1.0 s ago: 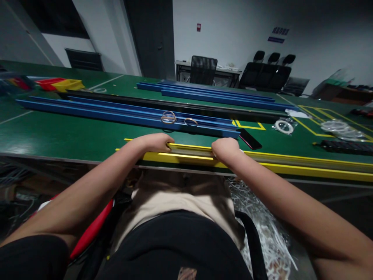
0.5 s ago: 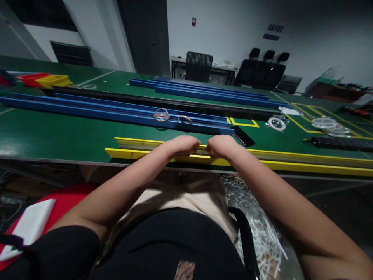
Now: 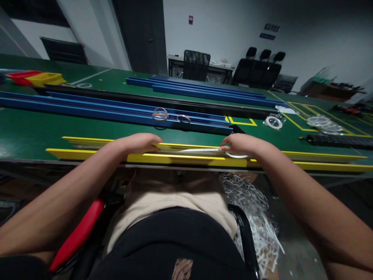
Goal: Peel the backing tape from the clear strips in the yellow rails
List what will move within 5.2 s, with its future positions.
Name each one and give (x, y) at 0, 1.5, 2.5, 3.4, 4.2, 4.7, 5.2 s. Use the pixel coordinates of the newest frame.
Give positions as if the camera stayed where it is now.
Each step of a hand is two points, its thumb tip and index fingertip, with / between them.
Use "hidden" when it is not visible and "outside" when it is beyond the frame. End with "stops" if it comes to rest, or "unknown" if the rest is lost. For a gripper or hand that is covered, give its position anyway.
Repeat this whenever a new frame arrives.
long yellow rail: (213, 156) (203, 155) (191, 157) (169, 154) (152, 153) (144, 156) (136, 156)
white tape roll: (237, 153) hidden (251, 148) hidden hidden (241, 155) (241, 154)
left hand: (159, 150)/(157, 150) (153, 149)/(147, 150) (204, 154)/(203, 152) (163, 150)/(159, 149) (203, 152)/(201, 151) (164, 151)/(160, 150) (167, 152)/(164, 150)
right hand: (218, 151)/(223, 149) (225, 155)/(231, 151) (227, 153)/(228, 150) (216, 153)/(225, 149) (221, 152)/(222, 150) (219, 152)/(227, 144) unknown

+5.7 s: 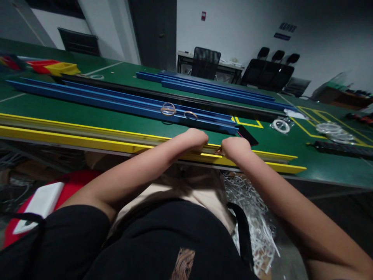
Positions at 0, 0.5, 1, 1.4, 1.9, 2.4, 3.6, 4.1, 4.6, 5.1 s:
long yellow rail: (134, 144) (121, 143) (100, 140) (115, 140) (119, 143) (110, 140) stops
white tape roll: (245, 153) (245, 152) hidden hidden hidden hidden (231, 149) (226, 144) (231, 148) (233, 151)
left hand: (200, 150)/(202, 148) (180, 146)/(177, 145) (160, 142)/(157, 141) (185, 145)/(182, 142) (189, 147)/(185, 146) (173, 146)/(170, 144) (184, 146)/(181, 145) (199, 149)/(201, 147) (205, 149)/(206, 147) (205, 148)/(205, 147)
right hand: (217, 152)/(225, 149) (232, 150)/(229, 146) (214, 148)/(225, 139) (216, 147)/(221, 142) (213, 148)/(222, 147) (223, 152)/(235, 151) (219, 149)/(217, 143) (216, 150)/(217, 145) (211, 148)/(211, 148) (211, 148)/(212, 149)

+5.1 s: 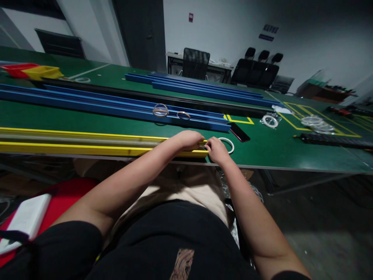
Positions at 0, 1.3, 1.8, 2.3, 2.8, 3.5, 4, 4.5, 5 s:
long yellow rail: (99, 145) (101, 146) (100, 145) (94, 143) (89, 143) (88, 143) (84, 143) (92, 144) (95, 144)
right hand: (205, 146)/(206, 147) (210, 140)/(209, 141) (213, 145)/(207, 141) (212, 145)/(207, 143) (212, 145)/(207, 143) (210, 144)/(206, 144) (210, 144)/(207, 144) (209, 142)/(207, 143) (218, 142)/(216, 140)

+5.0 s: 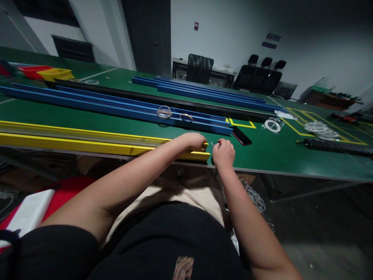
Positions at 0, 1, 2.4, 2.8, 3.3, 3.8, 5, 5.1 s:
long yellow rail: (100, 142) (104, 142) (82, 141) (81, 140) (108, 144) (128, 144) (153, 143) (153, 142)
white tape roll: (221, 145) (220, 143) (203, 137) stops
left hand: (203, 151)/(202, 148) (205, 152)/(203, 148) (191, 150)/(194, 147) (162, 146)/(162, 129) (164, 143)/(158, 143) (191, 147)/(188, 142) (167, 136)/(166, 137) (168, 139)/(167, 137)
right hand: (219, 144)/(218, 142) (214, 147)/(213, 143) (186, 145)/(189, 128) (186, 159)/(191, 145) (220, 159)/(225, 147) (220, 143)/(222, 147) (216, 145)/(220, 147) (219, 146)/(222, 147)

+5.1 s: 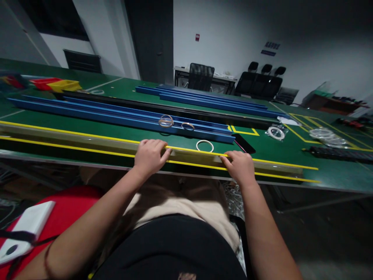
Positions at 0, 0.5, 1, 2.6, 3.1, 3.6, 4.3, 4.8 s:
long yellow rail: (154, 153) (165, 157) (159, 156) hidden (213, 145) (222, 155) (197, 163) (220, 166)
left hand: (169, 150)/(169, 147) (136, 148)/(141, 143) (188, 193)/(191, 193) unknown
right hand: (222, 157)/(225, 156) (223, 161)/(227, 157) (222, 159)/(226, 157) (179, 152)/(177, 122) (180, 136)/(197, 92) (239, 171)/(245, 160) (218, 170)/(221, 169) (238, 171)/(241, 170)

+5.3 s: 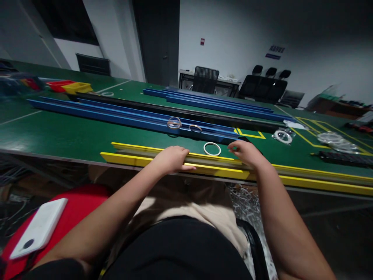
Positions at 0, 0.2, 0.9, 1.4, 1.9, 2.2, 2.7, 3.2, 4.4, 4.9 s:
long yellow rail: (251, 171) (258, 169) (256, 175) (287, 176) (294, 176) (294, 176) (294, 176) (294, 176) (312, 178) (281, 178)
white tape roll: (212, 149) (211, 149) (228, 143) (255, 149) (217, 149) (218, 150) (242, 161) hidden hidden (250, 168)
left hand: (194, 168)/(185, 158) (202, 169)/(193, 158) (105, 131)/(131, 138) (179, 137)/(191, 144) (204, 151)/(202, 149) (203, 153)/(200, 153) (194, 154)/(190, 156) (191, 156)/(189, 159) (217, 161)/(218, 161) (167, 155)/(165, 155)
right hand: (231, 151)/(229, 150) (221, 155)/(217, 153) (226, 154)/(226, 151) (254, 157)/(252, 156) (220, 161)/(218, 160) (219, 159)/(222, 161) (236, 154)/(239, 161) (229, 161)/(235, 161) (232, 160)/(233, 159) (232, 163)/(236, 161)

